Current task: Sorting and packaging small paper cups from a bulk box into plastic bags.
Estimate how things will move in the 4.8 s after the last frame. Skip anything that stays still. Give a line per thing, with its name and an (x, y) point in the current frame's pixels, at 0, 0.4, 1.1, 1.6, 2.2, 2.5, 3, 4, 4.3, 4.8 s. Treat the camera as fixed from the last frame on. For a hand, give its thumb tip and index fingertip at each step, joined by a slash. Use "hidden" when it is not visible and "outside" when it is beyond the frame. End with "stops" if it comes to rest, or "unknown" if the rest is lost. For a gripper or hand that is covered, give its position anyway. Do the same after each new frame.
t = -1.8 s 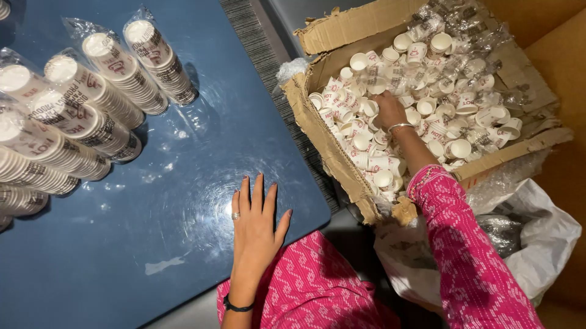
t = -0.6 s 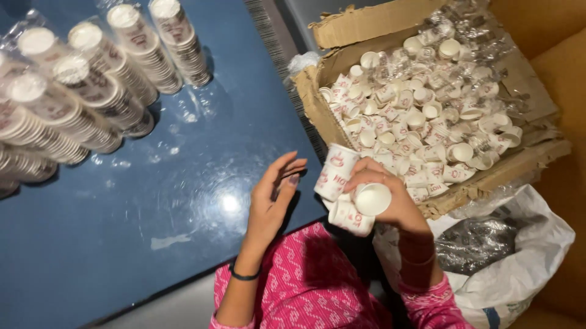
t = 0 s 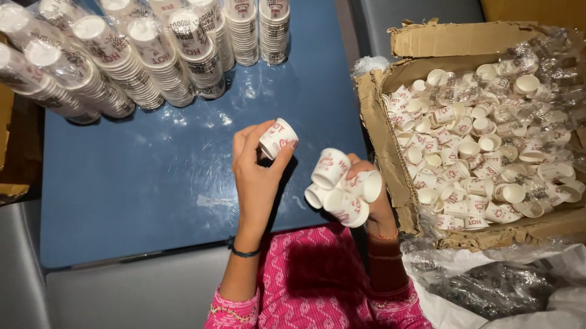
bunch of white paper cups: (343, 188) (361, 178) (368, 175) (366, 170) (367, 181) stops
white paper cup with red print: (278, 138) (297, 178) (299, 171) hidden hidden hidden hidden hidden hidden hidden
left hand: (291, 144)/(273, 124) (302, 189)/(298, 162) (336, 200)/(324, 176) (304, 188)/(292, 160) (372, 206)/(383, 185) (370, 213)/(378, 186) (331, 200)/(335, 174) (345, 205)/(340, 188) (317, 207)/(307, 178) (302, 181)/(295, 153)
right hand: (337, 203)/(345, 180) (371, 188)/(371, 175) (375, 175)/(371, 157) (385, 170)/(373, 156) (356, 179)/(355, 171) (366, 171)/(361, 168) (364, 167)/(360, 169) (373, 163)/(364, 161) (378, 166)/(366, 161) (377, 170)/(367, 164)

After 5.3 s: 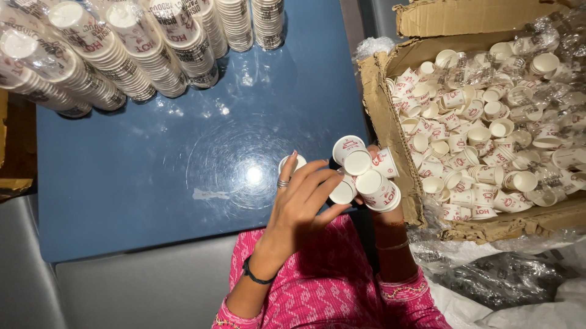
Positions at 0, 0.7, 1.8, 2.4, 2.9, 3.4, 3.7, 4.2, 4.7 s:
bunch of white paper cups: (364, 175) (371, 169) (370, 177) (369, 178) (368, 176) (366, 176) (363, 173) (360, 156) (338, 156)
left hand: (345, 204)/(339, 178) (303, 178)/(292, 157) (304, 175)/(297, 151) (356, 208)/(358, 186) (302, 172)/(298, 148) (356, 214)/(364, 186) (350, 215)/(354, 188) (310, 176)/(309, 145) (307, 177)/(280, 142)
right hand: (375, 163)/(368, 157) (372, 163)/(364, 157) (378, 153)/(363, 157) (368, 155)/(358, 160) (369, 160)/(361, 160) (363, 164)/(357, 159) (353, 188)/(351, 163) (403, 152)/(348, 143) (321, 175)/(350, 136)

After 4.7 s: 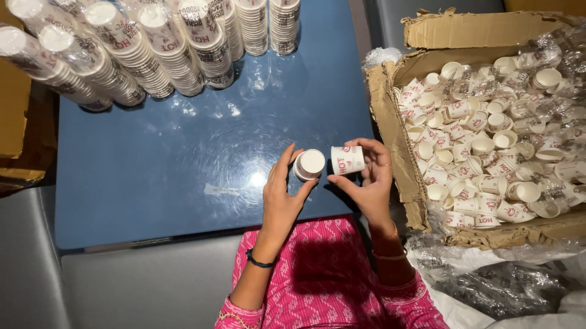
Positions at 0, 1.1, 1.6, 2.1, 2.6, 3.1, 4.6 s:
stack of white paper cups: (309, 164) (322, 151) stops
bunch of white paper cups: hidden hidden hidden hidden hidden (417, 154) (389, 185)
left hand: (315, 180)/(292, 144) (316, 173)/(300, 142) (318, 173)/(296, 137) (316, 173)/(301, 141) (314, 174)/(301, 143) (314, 174)/(301, 145) (370, 194)/(360, 153)
right hand: (330, 178)/(360, 141) (466, 150)/(490, 115) (431, 185)/(419, 135) (430, 182)/(418, 149) (410, 157)/(414, 145) (417, 150)/(415, 142) (397, 178)/(376, 164)

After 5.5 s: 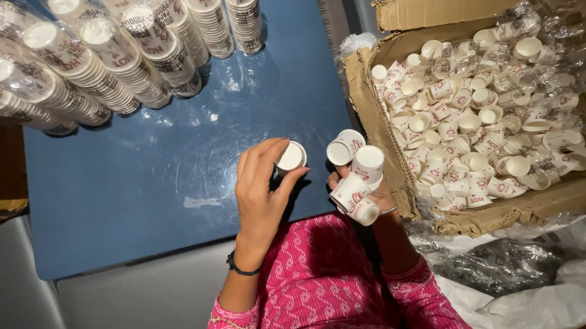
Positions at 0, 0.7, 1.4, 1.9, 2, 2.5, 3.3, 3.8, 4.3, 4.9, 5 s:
bunch of white paper cups: (357, 174) (360, 168) (355, 173) (358, 172) (358, 173) (358, 170) (353, 156) (352, 162) (366, 155) (356, 159) (354, 174)
left hand: (305, 169)/(285, 142) (359, 220)/(369, 207) (360, 238)/(363, 228) (307, 204)/(294, 194) (301, 182)/(288, 168) (301, 186)/(290, 176) (361, 214)/(370, 197) (345, 192)/(340, 178) (298, 164)/(292, 138) (323, 172)/(296, 131) (332, 175)/(317, 139)
right hand: (365, 164)/(345, 162) (364, 160)/(349, 164) (361, 159)/(344, 149) (364, 167)/(350, 151) (363, 162)/(348, 156) (363, 171)/(352, 152) (358, 164)/(343, 160) (355, 158)/(343, 150) (371, 154)/(357, 148) (357, 159)/(344, 156) (349, 171)/(335, 168)

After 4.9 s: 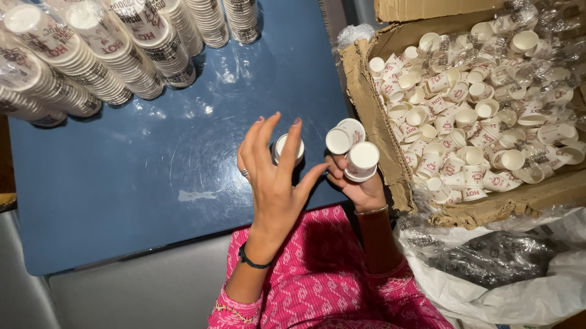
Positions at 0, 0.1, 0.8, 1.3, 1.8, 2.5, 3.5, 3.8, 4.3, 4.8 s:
bunch of white paper cups: (354, 152) (352, 167) (361, 162) (357, 167) (354, 171) (355, 172) (352, 157) (342, 137) (334, 134) (296, 141)
left hand: (322, 165)/(295, 123) (331, 168)/(317, 131) (280, 173)/(260, 143) (301, 164)/(283, 128) (348, 189)/(338, 161) (288, 162)/(270, 136) (326, 186)/(304, 159) (296, 155)/(286, 127) (293, 165)/(263, 130) (292, 168)/(277, 136)
right hand: (355, 151)/(342, 149) (347, 164)/(333, 161) (358, 153)/(349, 153) (356, 151)/(348, 155) (348, 154)/(346, 156) (353, 156)/(349, 160) (351, 152)/(345, 138) (365, 147)/(351, 118) (329, 157)/(354, 130) (304, 164)/(308, 145)

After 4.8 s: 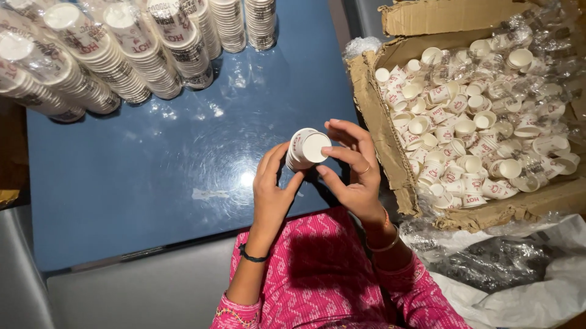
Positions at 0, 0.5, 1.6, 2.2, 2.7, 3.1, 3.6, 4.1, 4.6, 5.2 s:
stack of white paper cups: (304, 152) (326, 145) (310, 146) stops
small bunch of white paper cups: hidden hidden (436, 162) (386, 177) (340, 187) (355, 176) (354, 167) (349, 178) (351, 177) (354, 176)
left hand: (303, 173)/(291, 142) (319, 171)/(307, 144) (303, 165)/(302, 143) (384, 215)/(386, 186) (349, 205)/(334, 173) (343, 214)/(323, 189) (333, 160)/(310, 126) (340, 203)/(355, 184) (335, 165)/(330, 138) (348, 195)/(363, 180)
right hand: (317, 169)/(324, 150) (332, 175)/(342, 126) (447, 172)/(456, 164) (393, 189)/(387, 170) (348, 203)/(341, 191) (363, 188)/(357, 183) (360, 181)/(355, 175) (348, 192)/(348, 185) (358, 185)/(350, 182) (359, 187)/(354, 178)

